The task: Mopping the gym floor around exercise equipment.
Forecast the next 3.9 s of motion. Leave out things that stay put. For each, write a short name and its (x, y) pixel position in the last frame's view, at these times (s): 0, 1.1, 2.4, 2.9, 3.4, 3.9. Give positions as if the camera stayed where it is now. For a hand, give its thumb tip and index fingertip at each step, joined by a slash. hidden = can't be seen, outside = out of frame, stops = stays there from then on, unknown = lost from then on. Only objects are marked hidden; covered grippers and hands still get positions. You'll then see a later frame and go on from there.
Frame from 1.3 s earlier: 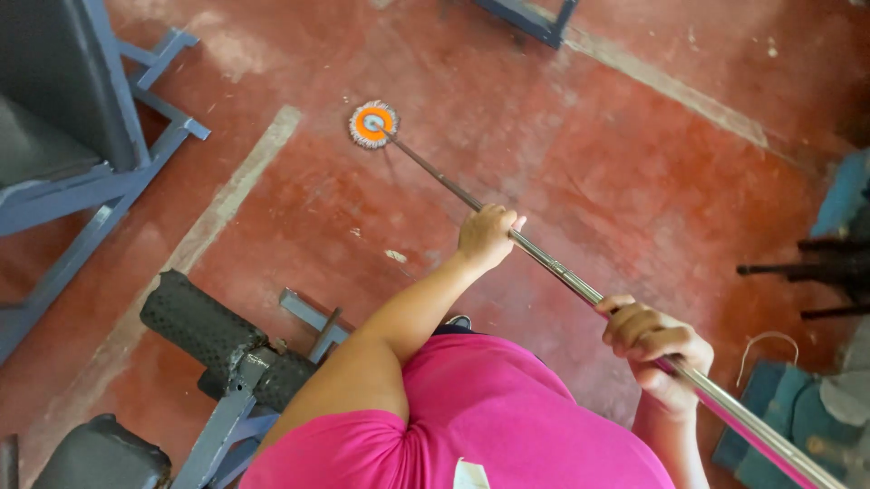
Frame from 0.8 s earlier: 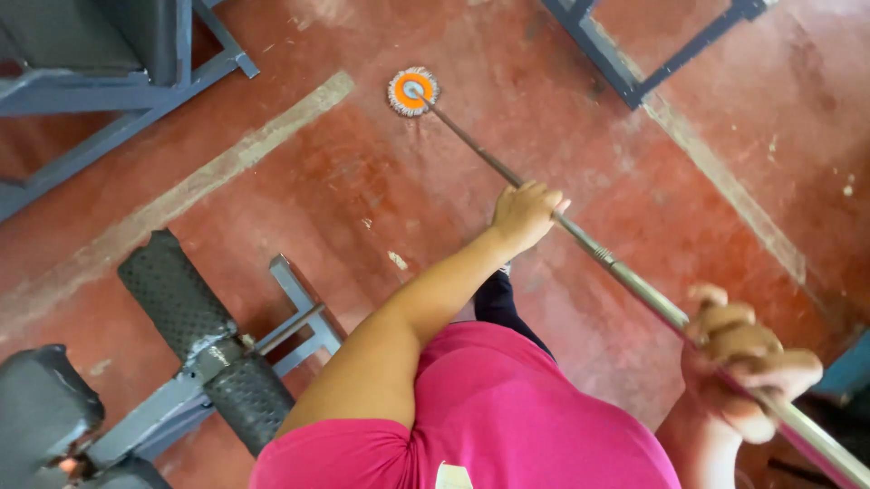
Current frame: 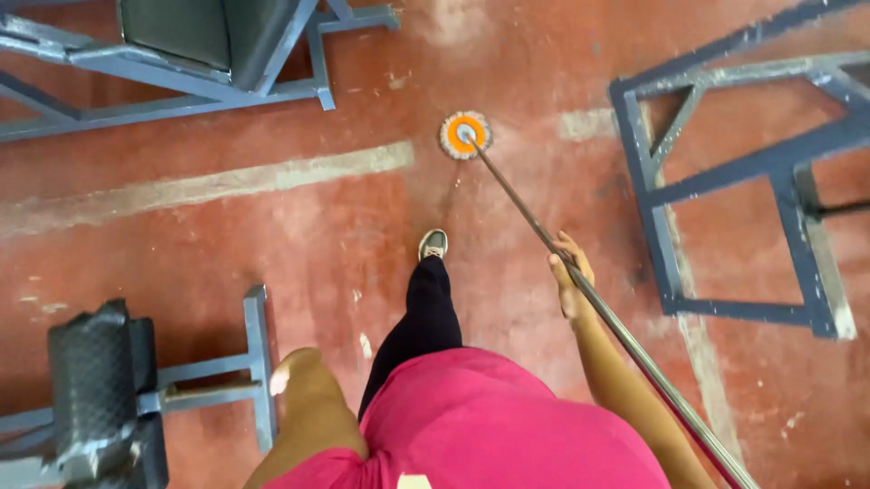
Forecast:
orange round-head mop with metal handle: (466, 136) outside outside outside outside outside
left hand: (346, 321)/(344, 317) outside outside outside outside outside
right hand: (551, 257)/(554, 245) outside outside outside outside outside

